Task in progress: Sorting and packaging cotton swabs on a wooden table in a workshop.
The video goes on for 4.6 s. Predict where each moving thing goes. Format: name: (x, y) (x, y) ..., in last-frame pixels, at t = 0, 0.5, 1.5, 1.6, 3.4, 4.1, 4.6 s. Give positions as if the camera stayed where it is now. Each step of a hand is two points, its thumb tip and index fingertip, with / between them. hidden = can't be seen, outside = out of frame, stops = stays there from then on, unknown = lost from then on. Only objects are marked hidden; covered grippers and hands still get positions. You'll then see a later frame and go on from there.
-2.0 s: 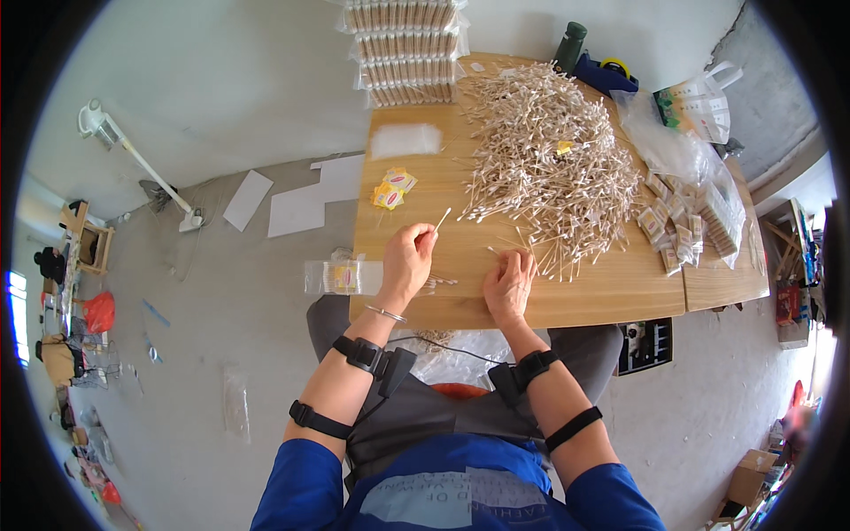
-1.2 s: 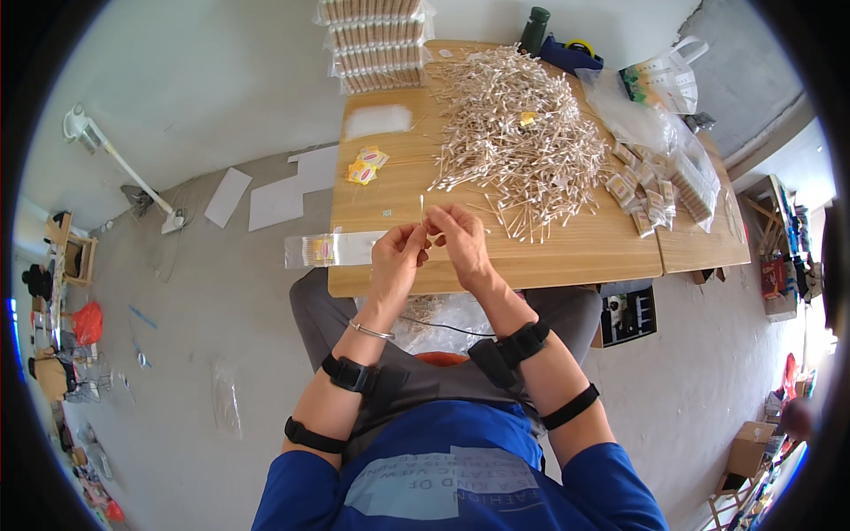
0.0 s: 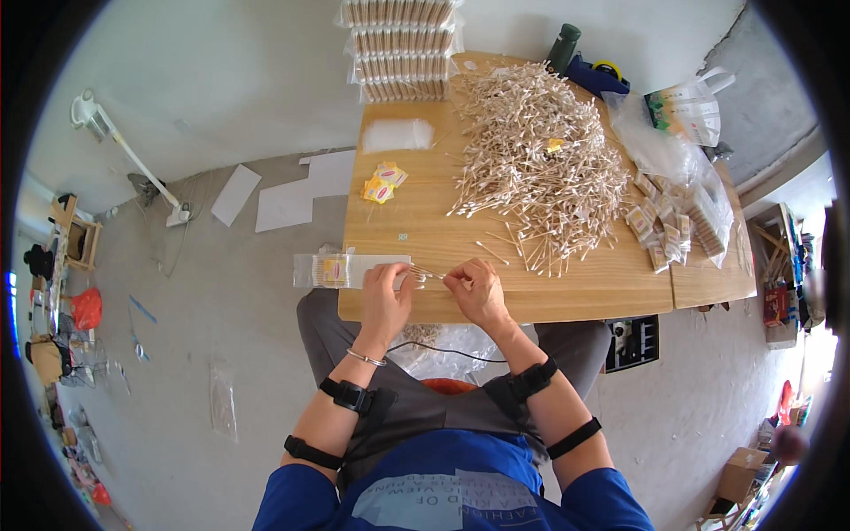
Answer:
wooden cotton swab: (491, 252) (491, 252) (498, 242) (493, 242) (451, 259) (452, 251) hidden
left hand: (418, 283)/(407, 267) (432, 291)/(418, 253) (443, 289)/(426, 264) (442, 289)/(426, 265) (432, 273)/(425, 261) stops
right hand: (448, 279)/(450, 277) (440, 272)/(439, 258) (500, 249)/(504, 245) (494, 250)/(498, 246) (486, 276)/(510, 250) (461, 271)/(461, 263) (464, 337)/(463, 332)

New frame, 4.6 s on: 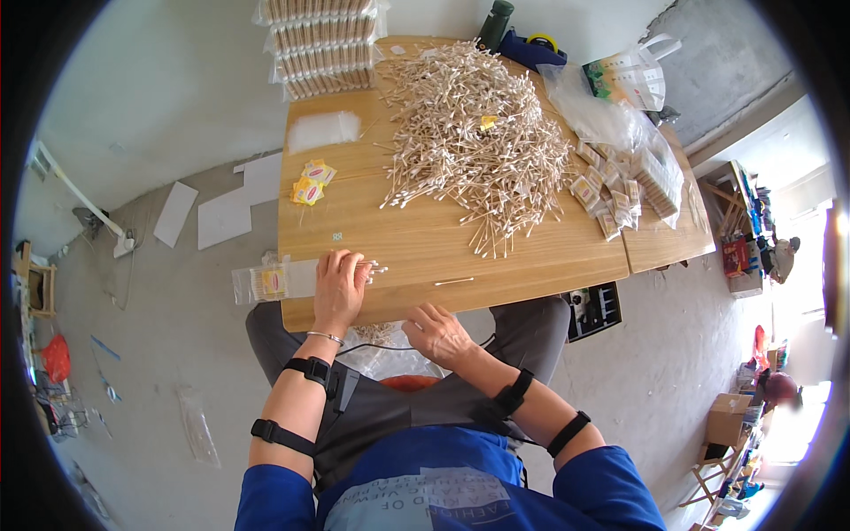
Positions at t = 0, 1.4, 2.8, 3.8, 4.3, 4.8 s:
small bunch of cotton swabs: (371, 271) (371, 271) (368, 273) (360, 271) (363, 271) (355, 291)
left hand: (368, 267)/(359, 258) (368, 266)/(360, 258) (362, 273)/(356, 259) (357, 266)/(349, 258) (357, 266)/(349, 260) (350, 292)/(343, 277)
right hand: (415, 330)/(412, 326) (440, 316)/(435, 314) (412, 344)/(405, 332) (428, 328)/(431, 312) (396, 354)/(397, 341) (413, 349)/(410, 337)

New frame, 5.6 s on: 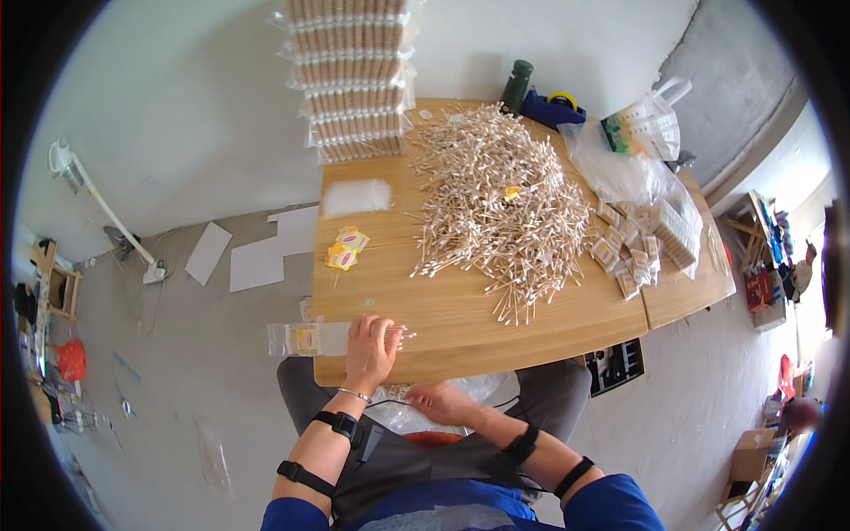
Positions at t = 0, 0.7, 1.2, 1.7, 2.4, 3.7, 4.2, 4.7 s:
left hand: (397, 335)/(389, 323) (431, 285)/(436, 276) (412, 295)/(423, 271) (387, 336)/(379, 315) (380, 333)/(370, 308) (390, 335)/(382, 314) (396, 336)/(382, 312) (397, 338)/(384, 314)
right hand: (411, 402)/(409, 396) (455, 328)/(475, 295) (456, 326)/(477, 291) (451, 322)/(456, 296) (439, 326)/(442, 300) (444, 334)/(447, 329) (449, 346)/(455, 340) (480, 326)/(485, 326)

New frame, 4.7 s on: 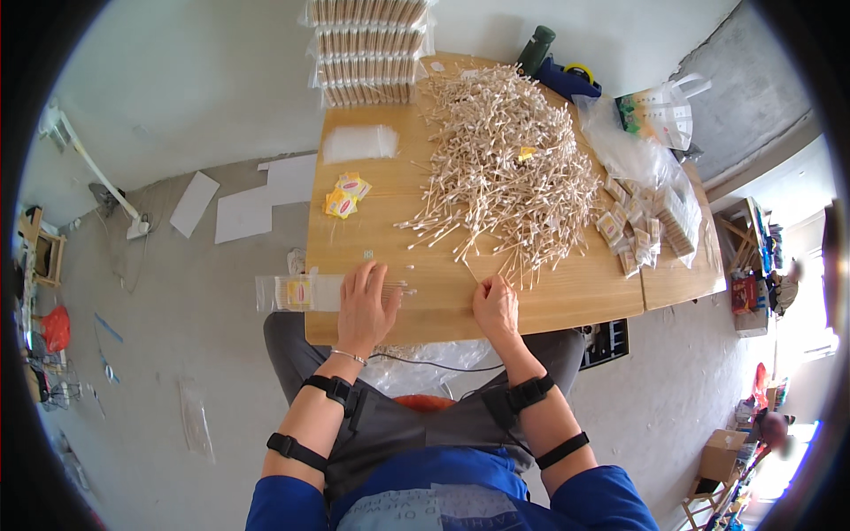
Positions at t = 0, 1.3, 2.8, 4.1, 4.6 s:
right hand: (481, 286)/(485, 287) (448, 390)/(439, 382) (444, 259)/(435, 237) (452, 274)/(453, 254) (438, 264)/(438, 240)

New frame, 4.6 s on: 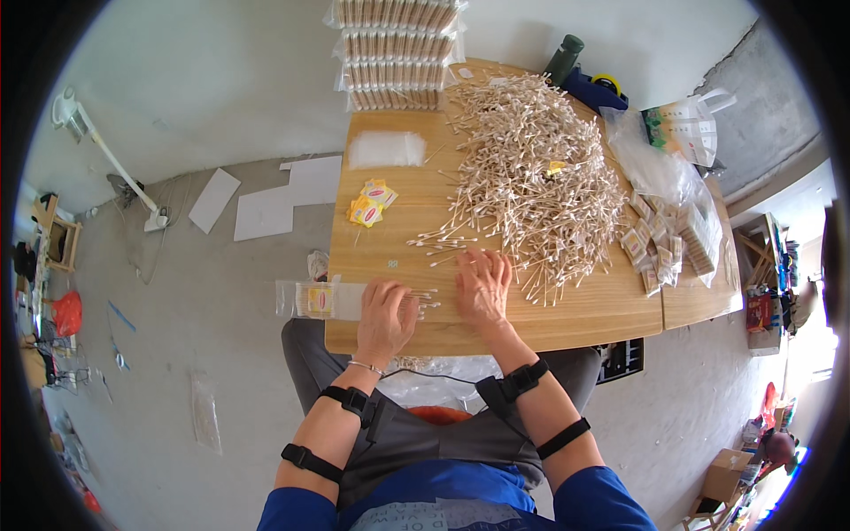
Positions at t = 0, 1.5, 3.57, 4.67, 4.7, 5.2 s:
small bunch of cotton swabs: (420, 301) (420, 301) (397, 300) (407, 310) stops
left hand: (413, 302)/(406, 293) (413, 301)/(407, 293) (377, 290)/(378, 268) (393, 281)/(385, 271) (398, 281)/(390, 272) (406, 306)/(411, 315)
right hand: (461, 278)/(463, 254) (478, 260)/(476, 251) (394, 313)/(416, 269) (415, 292)/(420, 292) (417, 295)/(422, 296) (432, 318)/(432, 317)

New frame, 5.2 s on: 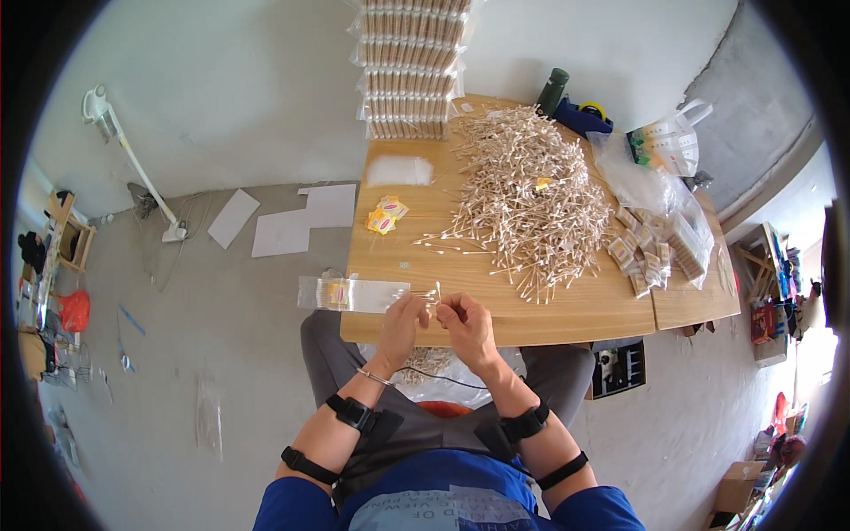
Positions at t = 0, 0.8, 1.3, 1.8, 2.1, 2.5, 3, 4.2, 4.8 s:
small bunch of cotton swabs: (417, 297) (417, 297) (411, 298) (424, 288) (433, 309) (434, 293) (413, 295) (429, 287) (433, 291)
left hand: (416, 299)/(420, 308) (431, 336)/(432, 335) (415, 319)/(394, 283) (438, 309)/(417, 271) (446, 335)/(425, 295) (446, 316)/(426, 278) (384, 287)/(375, 271) (445, 310)/(423, 268) (448, 317)/(424, 274)
right hand: (438, 307)/(439, 308) (447, 327)/(444, 331) (431, 301)/(426, 283) (454, 305)/(462, 279) (457, 302)/(468, 279) (457, 301)/(467, 280) (413, 323)/(431, 284) (464, 301)/(484, 276) (465, 301)/(476, 279)

